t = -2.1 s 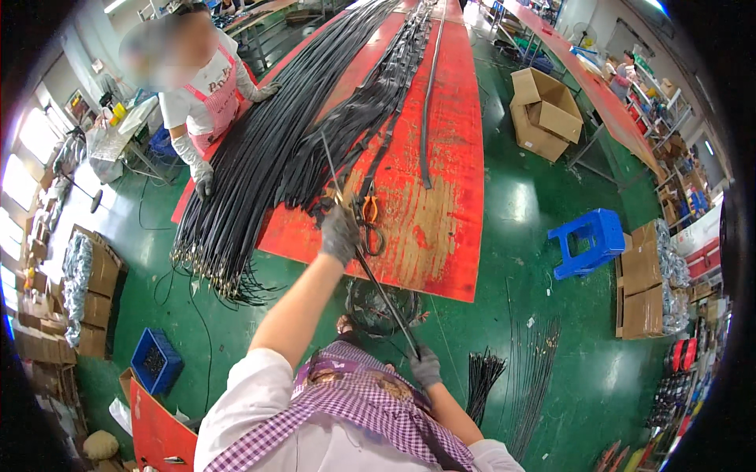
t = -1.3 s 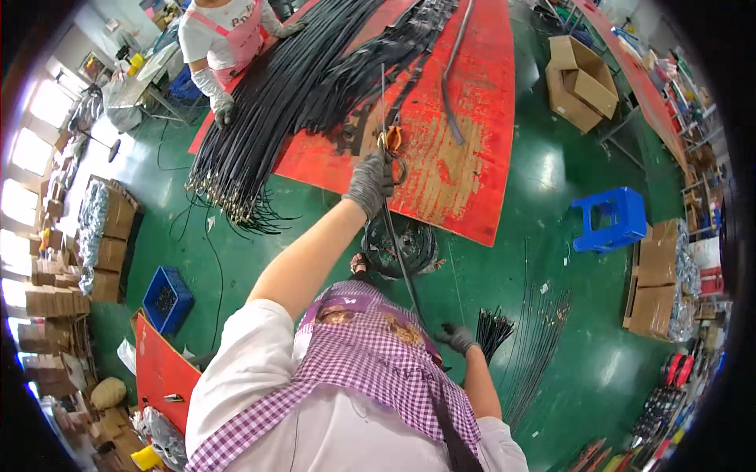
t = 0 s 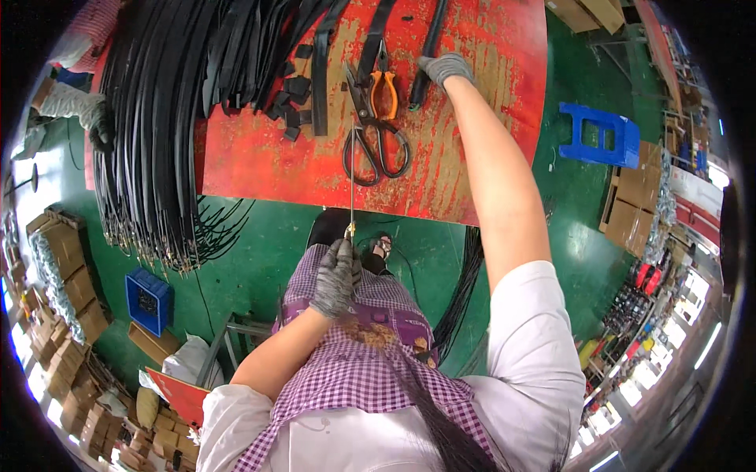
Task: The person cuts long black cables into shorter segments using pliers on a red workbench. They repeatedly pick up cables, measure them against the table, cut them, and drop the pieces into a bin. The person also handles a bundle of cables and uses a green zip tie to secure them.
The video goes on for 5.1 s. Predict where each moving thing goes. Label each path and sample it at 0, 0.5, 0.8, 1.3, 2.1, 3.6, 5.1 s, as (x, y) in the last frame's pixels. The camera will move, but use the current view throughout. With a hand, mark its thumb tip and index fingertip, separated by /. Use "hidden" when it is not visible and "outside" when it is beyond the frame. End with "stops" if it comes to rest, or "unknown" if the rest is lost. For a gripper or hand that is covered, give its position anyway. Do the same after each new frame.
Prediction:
black cable with metal tip: (350, 236) (373, 220) (373, 232) (370, 239) (447, 193) (472, 163) (405, 237)
long black sleeve tube: (430, 47) (458, 88) (493, 126) stops
green pull cord: hidden (441, 153) (438, 156) (426, 172) (446, 255) (493, 194) (468, 186)
left hand: (347, 242)/(357, 251) (370, 227)/(377, 236) (373, 236)/(380, 244) (369, 243)/(375, 250) (445, 199)/(456, 211) (472, 171)/(468, 172) (397, 242)/(393, 257)
right hand: (420, 59)/(443, 65) (441, 159)/(448, 162) (435, 163)/(437, 168) (435, 163)/(432, 167) (436, 308)/(426, 294) (513, 200)/(513, 185) (471, 187)/(459, 171)

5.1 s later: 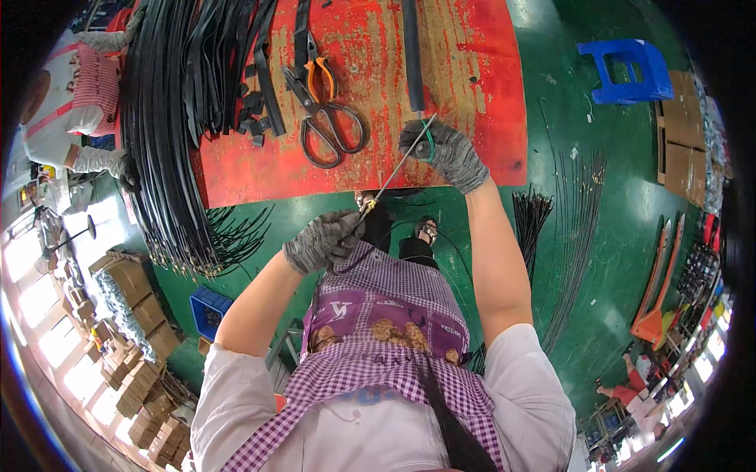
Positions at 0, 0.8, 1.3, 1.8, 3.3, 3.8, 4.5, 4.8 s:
black cable with metal tip: (366, 210) (388, 202) (446, 181) (492, 212) (498, 206) (500, 193) (497, 185) (499, 192)
green pull cord: (429, 139) (444, 137) (446, 179) (482, 204) (481, 199) (481, 182) (478, 178) (486, 190)
left hand: (357, 216)/(356, 233) (382, 204)/(379, 222) (434, 188)/(436, 189) (478, 217)/(478, 213) (479, 218)/(479, 211) (485, 210)/(482, 200) (483, 203)/(483, 197) (485, 214)/(488, 201)
right hand: (429, 139)/(416, 127) (433, 153)/(425, 140) (438, 197)/(448, 177) (497, 230)/(492, 214) (504, 223)/(511, 216) (507, 206)/(514, 202) (505, 192)/(507, 187) (512, 206)/(497, 196)

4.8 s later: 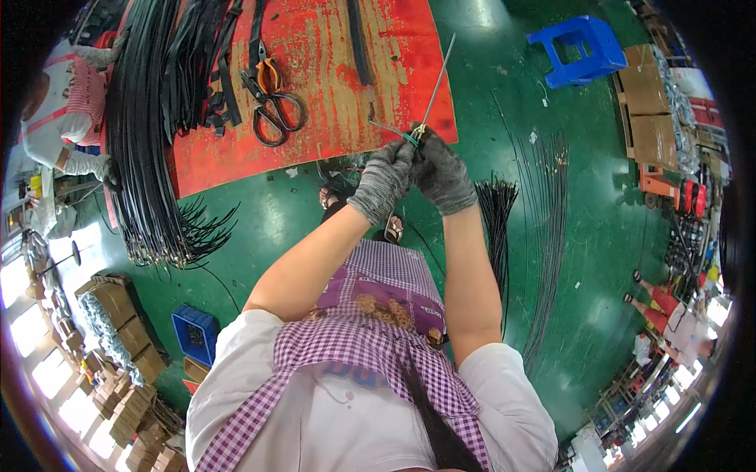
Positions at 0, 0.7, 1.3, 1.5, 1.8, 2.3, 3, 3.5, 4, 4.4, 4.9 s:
black cable with metal tip: (416, 136) (474, 203) (442, 213) (415, 225) (394, 175) (387, 162) (361, 91) (365, 95) (366, 94) (361, 83) (341, 56)
long black sleeve tube: (359, 42) (359, 42) (359, 42) (360, 1) (369, 26) (361, 21) (351, 25) (352, 25) (355, 24) (351, 19) (338, 16)
green pull cord: (403, 136) (462, 159) (428, 176) (398, 171) (380, 146) (392, 139) hidden hidden hidden hidden hidden
left hand: (408, 159)/(411, 149) (457, 216)/(464, 203) (362, 94)/(379, 93) (380, 23)/(388, 36) (377, 37)/(376, 55) (373, 29)/(370, 49) (360, 35)/(359, 53) (365, 33)/(363, 53) (367, 35)/(366, 54) (365, 27)/(368, 43) outside/(340, 5)
right hand: (426, 141)/(413, 138) (462, 224)/(452, 197) (441, 219)/(424, 224) (419, 226)/(405, 246) (396, 181)/(384, 200) (378, 166)/(378, 176) (360, 91)/(354, 106) (361, 93)/(363, 102) (360, 110)/(368, 107) (363, 95)/(365, 102) (337, 65)/(337, 75)

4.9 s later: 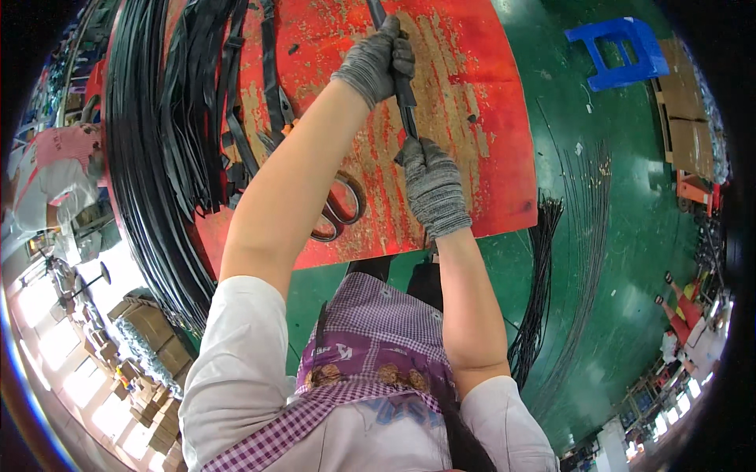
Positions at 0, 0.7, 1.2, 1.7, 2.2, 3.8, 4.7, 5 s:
black cable with metal tip: (410, 125) (432, 194) (471, 187) (424, 194) (426, 184) (430, 232) (434, 221) (447, 260)
long black sleeve tube: (390, 47) (399, 43) (414, 41) (391, 67) (399, 68) (431, 171) (435, 211) (433, 199)
orange-handled pliers: (287, 118) (287, 118) (303, 119) (457, 228) (431, 196) (448, 243) stops
left hand: (389, 23)/(397, 36) (423, 78)/(430, 96) (452, 158)/(458, 158) (422, 145)/(425, 121) (420, 150)/(421, 125) (422, 263)/(405, 251) (431, 254)/(426, 245) (459, 284)/(469, 288)
right hand: (407, 144)/(405, 152) (414, 156)/(427, 145) (314, 134)/(331, 128) (465, 258)/(460, 228) (449, 205)/(426, 198) (441, 243)/(441, 247) (441, 244)/(444, 241) (443, 249)/(446, 245)

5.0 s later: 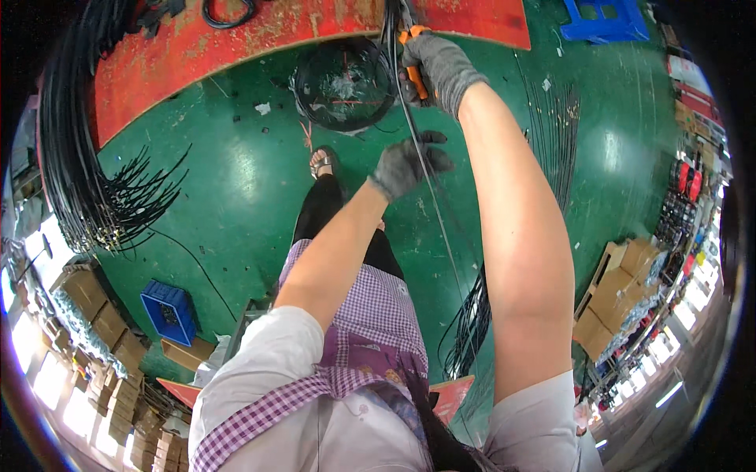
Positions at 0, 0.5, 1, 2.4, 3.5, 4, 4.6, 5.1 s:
black cable with metal tip: (405, 106) (387, 148) (375, 133) (343, 131) (333, 161) (314, 52) (300, 111) (334, 122)
orange-handled pliers: (412, 47) (404, 43) (399, 45) (394, 38) (380, 41) (352, 16) (345, 15) (379, 31)
left hand: (424, 141)/(438, 152) (408, 204)/(403, 208) (405, 194)/(406, 197) (365, 218)/(370, 211) (352, 223)/(359, 221) (346, 101)/(357, 106) (356, 223)/(361, 223) (365, 175)/(377, 176)
right hand: (402, 59)/(406, 60) (393, 54)/(391, 65) (388, 56)/(389, 63) (382, 54)/(381, 65) (387, 57)/(383, 60) (357, 43)/(357, 44) (357, 57)/(364, 45) (382, 41)/(374, 61)

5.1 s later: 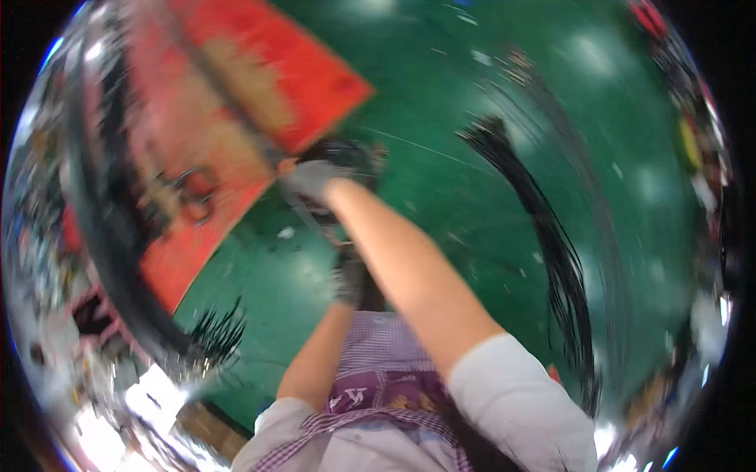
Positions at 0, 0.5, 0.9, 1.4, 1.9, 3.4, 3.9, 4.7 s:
black cable with metal tip: (317, 227) (351, 234) (331, 215) (335, 231) (319, 213) (303, 180) (304, 156) (291, 125)
long black sleeve tube: (213, 77) (233, 94) (224, 81) (213, 66) (197, 47) (223, 70) (205, 66) (165, 4)
orange-handled pliers: (283, 165) (303, 161) (300, 159) (300, 161) (300, 161) (307, 162) (289, 143) (287, 108)
left hand: (355, 253)/(364, 248) (386, 274)/(388, 273) (362, 251)/(362, 254) (372, 278)/(370, 276) (352, 260)/(351, 257) (298, 215)/(302, 211) (272, 135)/(278, 135) (272, 99)/(272, 99)
right hand: (287, 174)/(298, 183) (303, 177)/(308, 176) (300, 173)/(305, 175) (297, 173)/(303, 182) (299, 172)/(305, 178) (310, 172)/(314, 179) (292, 156)/(293, 159) (292, 114)/(296, 119)

